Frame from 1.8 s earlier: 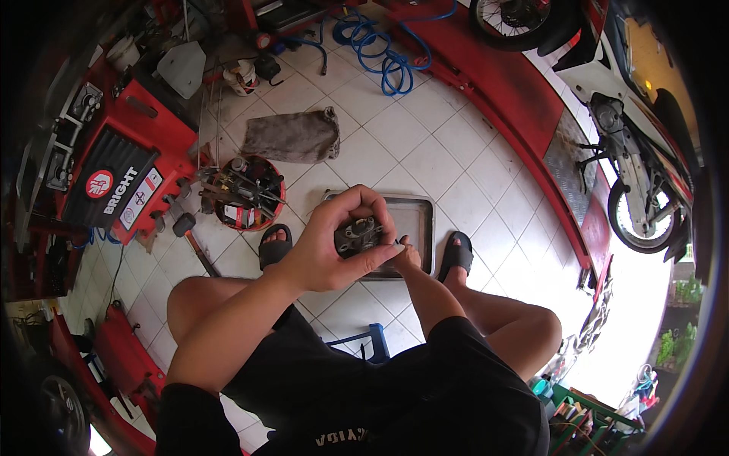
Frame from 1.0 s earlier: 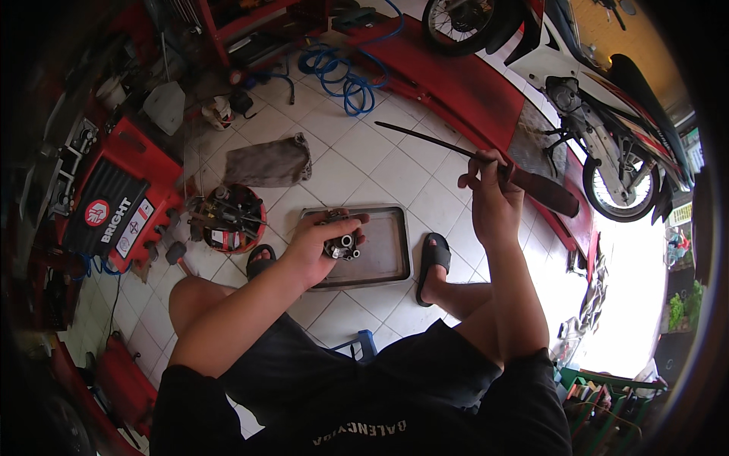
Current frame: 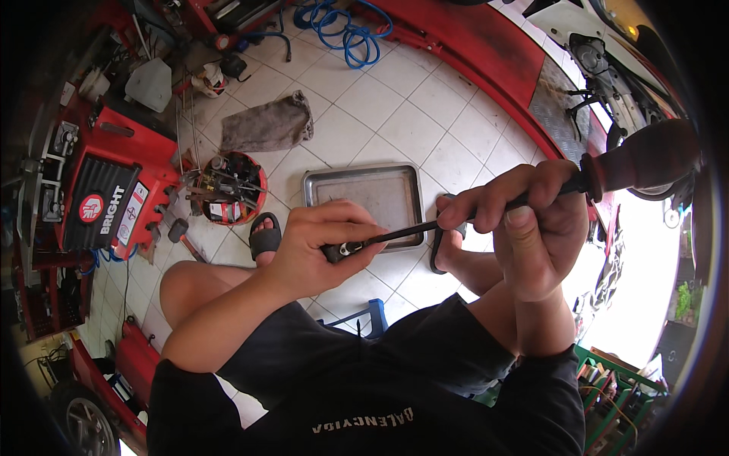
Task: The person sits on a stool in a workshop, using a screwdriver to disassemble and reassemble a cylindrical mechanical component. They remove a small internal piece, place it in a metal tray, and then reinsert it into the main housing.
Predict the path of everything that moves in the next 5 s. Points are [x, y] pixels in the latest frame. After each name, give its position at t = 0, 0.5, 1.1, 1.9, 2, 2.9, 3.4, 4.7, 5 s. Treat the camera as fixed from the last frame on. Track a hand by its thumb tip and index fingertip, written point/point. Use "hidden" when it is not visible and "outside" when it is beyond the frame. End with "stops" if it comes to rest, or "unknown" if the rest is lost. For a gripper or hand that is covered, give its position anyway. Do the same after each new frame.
round metal motor housing: [342, 250] [340, 248] [347, 242] [343, 240] [342, 240] [343, 240] [357, 246] [375, 243] [328, 190]
long red-handled screwdriver: [547, 190] [548, 211] [530, 219] [529, 184] [530, 190] [508, 167] [524, 180] [496, 145] [468, 106]
left hand: [374, 248]/[388, 231] [374, 248]/[387, 233] [372, 245]/[383, 226] [374, 245]/[378, 225] [374, 243]/[378, 224] [374, 242]/[371, 228] [384, 252]/[384, 240] [394, 255]/[394, 242] [353, 196]/[350, 188]
right hand: [516, 206]/[525, 192] [505, 227]/[524, 217] [436, 248]/[465, 195] [440, 215]/[441, 162] [440, 221]/[433, 178] [427, 203]/[424, 198] [438, 221]/[431, 221] [437, 205]/[424, 192] [464, 96]/[447, 99]

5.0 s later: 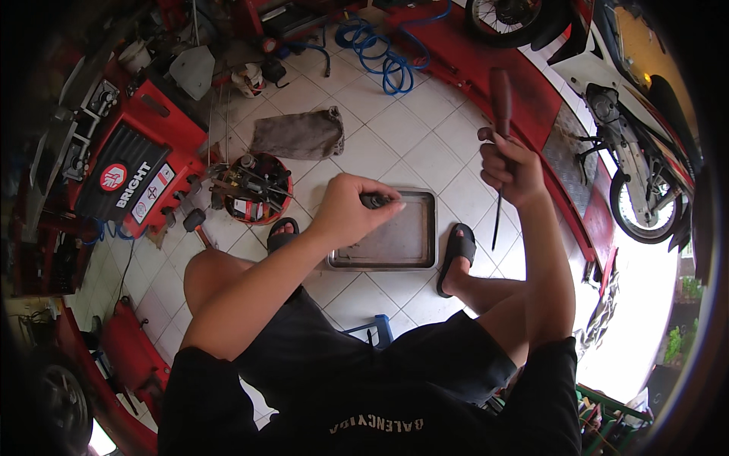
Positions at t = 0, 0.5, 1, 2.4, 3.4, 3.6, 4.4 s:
round metal motor housing: [375, 201] [321, 179] [324, 164] [391, 212] [402, 225] [396, 232] hidden
long red-handled screwdriver: [501, 146] [372, 245] [352, 255] [484, 179] [445, 213] [438, 218] [422, 230]
left hand: [397, 209]/[393, 202] [354, 178]/[352, 171] [354, 166]/[353, 153] [406, 243]/[405, 198] [422, 250]/[429, 202] [414, 251]/[421, 205] [407, 258]/[416, 221]
right hand: [500, 138]/[484, 137] [368, 260]/[374, 257] [353, 260]/[351, 255] [437, 207]/[439, 196] [433, 233]/[433, 212] [431, 237]/[430, 216] [431, 241]/[429, 220]

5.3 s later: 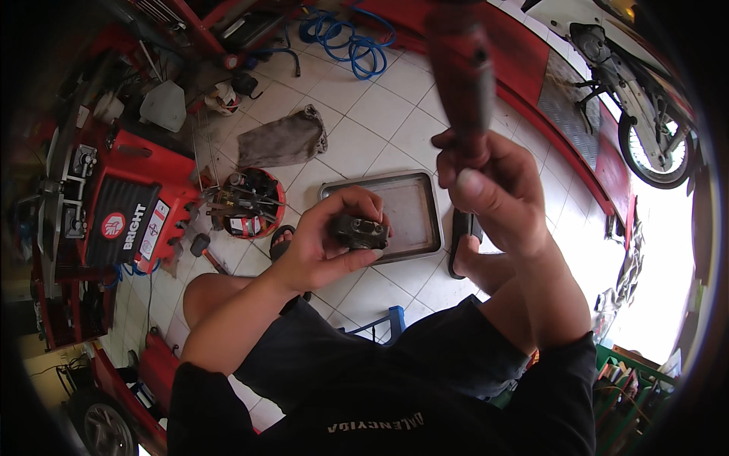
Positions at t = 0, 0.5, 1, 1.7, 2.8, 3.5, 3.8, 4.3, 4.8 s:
round metal motor housing: [360, 233] [333, 229] [332, 240] [340, 246] [345, 240] [349, 237] [350, 236] [351, 235] [287, 206]
long red-handled screwdriver: [469, 137] [491, 139] [470, 144] [576, 203] [549, 234] [542, 183] [541, 177] [540, 177] [535, 146]
left hand: [376, 262]/[374, 219] [346, 254]/[335, 217] [355, 264]/[332, 237] [364, 264]/[344, 245] [368, 255]/[358, 235] [369, 250]/[360, 231] [369, 250]/[360, 231] [371, 243]/[360, 218] [293, 195]/[290, 176]
right hand: [452, 180]/[426, 151] [444, 131]/[421, 145] [444, 162]/[422, 160] [552, 212]/[562, 196] [456, 252]/[472, 223] [461, 217]/[452, 148] [457, 207]/[454, 157] [486, 194]/[471, 175] [604, 131]/[585, 90]

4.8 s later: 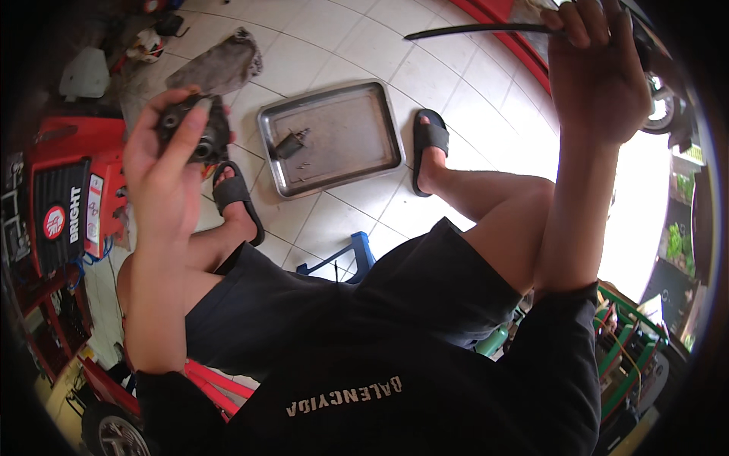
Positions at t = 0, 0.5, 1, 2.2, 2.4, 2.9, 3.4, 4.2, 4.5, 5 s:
round metal motor housing: [194, 129] [177, 142] [182, 161] [243, 159] [289, 98] [251, 119] [244, 132] [227, 146] [222, 148] [239, 140]
long red-handled screwdriver: [541, 28] [657, 193] [454, 219] [513, 162] [588, 101] [378, 0] [311, 120] [303, 121] [295, 118] [297, 122]
left hand: [197, 112]/[195, 90] [162, 129]/[164, 104] [180, 138]/[179, 128] [252, 152]/[241, 129] [309, 112]/[288, 82] [293, 132]/[258, 105] [286, 149]/[255, 119] [276, 144]/[254, 115] [275, 144]/[252, 114] [283, 148]/[258, 116]

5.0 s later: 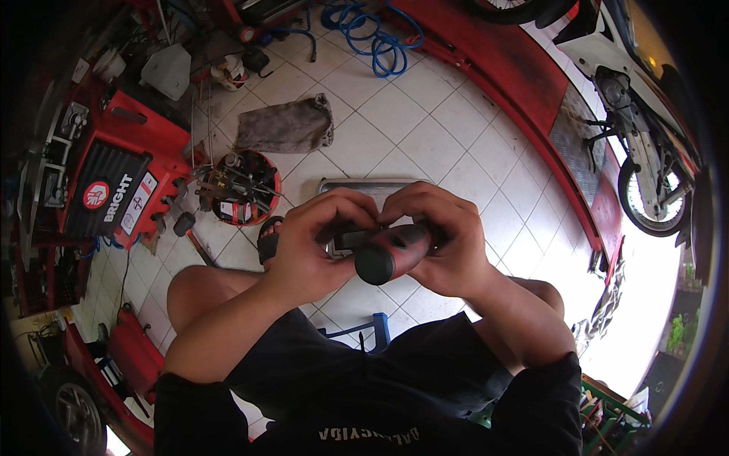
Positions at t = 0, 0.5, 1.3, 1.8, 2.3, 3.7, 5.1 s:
round metal motor housing: [347, 241] [354, 239] [359, 260] [367, 270] [368, 268] [365, 294] [351, 286]
long red-handled screwdriver: [402, 249] [414, 254] [428, 291] [432, 298] [444, 300] [451, 340] [483, 255]
left hand: [378, 257]/[368, 230] [383, 256]/[369, 228] [372, 275]/[375, 249] [382, 282]/[384, 259] [384, 288]/[374, 259] [379, 318]/[370, 289] [371, 310]/[379, 276]
right hand: [382, 254]/[389, 218] [397, 248]/[388, 229] [392, 272]/[397, 258] [390, 279]/[400, 262] [390, 295]/[404, 266] [397, 331]/[422, 304] [411, 275]/[422, 250]

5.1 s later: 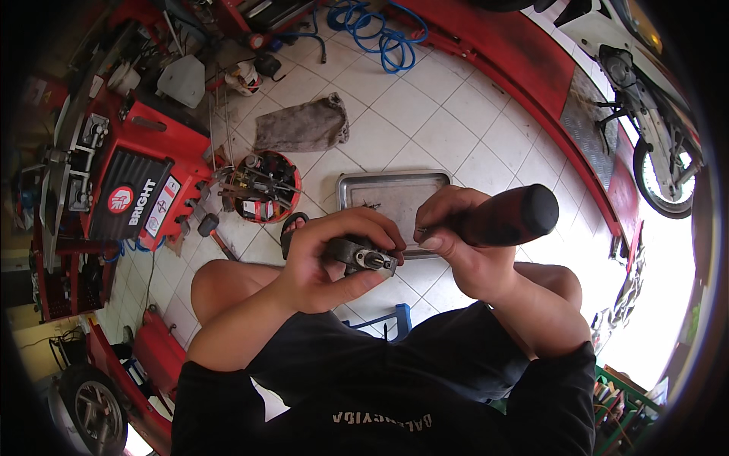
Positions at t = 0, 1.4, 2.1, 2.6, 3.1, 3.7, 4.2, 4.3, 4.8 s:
round metal motor housing: [362, 259] [352, 316] [361, 299] [363, 294] [372, 295] [373, 298] [374, 296] [375, 295] [381, 302]
long red-handled screwdriver: [484, 223] [483, 235] [422, 328] [414, 320] [413, 320] [423, 323] [435, 327] [433, 323] [426, 331]
small metal screw: [419, 233] [418, 248] hidden hidden hidden hidden hidden hidden hidden
left hand: [382, 281]/[388, 248] [365, 326]/[375, 291] [390, 304]/[382, 276] [383, 311]/[376, 272] [382, 309]/[377, 274] [389, 320]/[387, 279] [396, 311]/[390, 275] [395, 310]/[390, 276] [396, 316]/[392, 283]
right hand: [417, 245]/[427, 222] [410, 263]/[422, 239] [387, 326]/[391, 304] [384, 311]/[390, 287] [385, 299]/[398, 280] [381, 318]/[400, 287] [403, 300]/[398, 290] [406, 300]/[399, 288] [398, 301]/[405, 293]

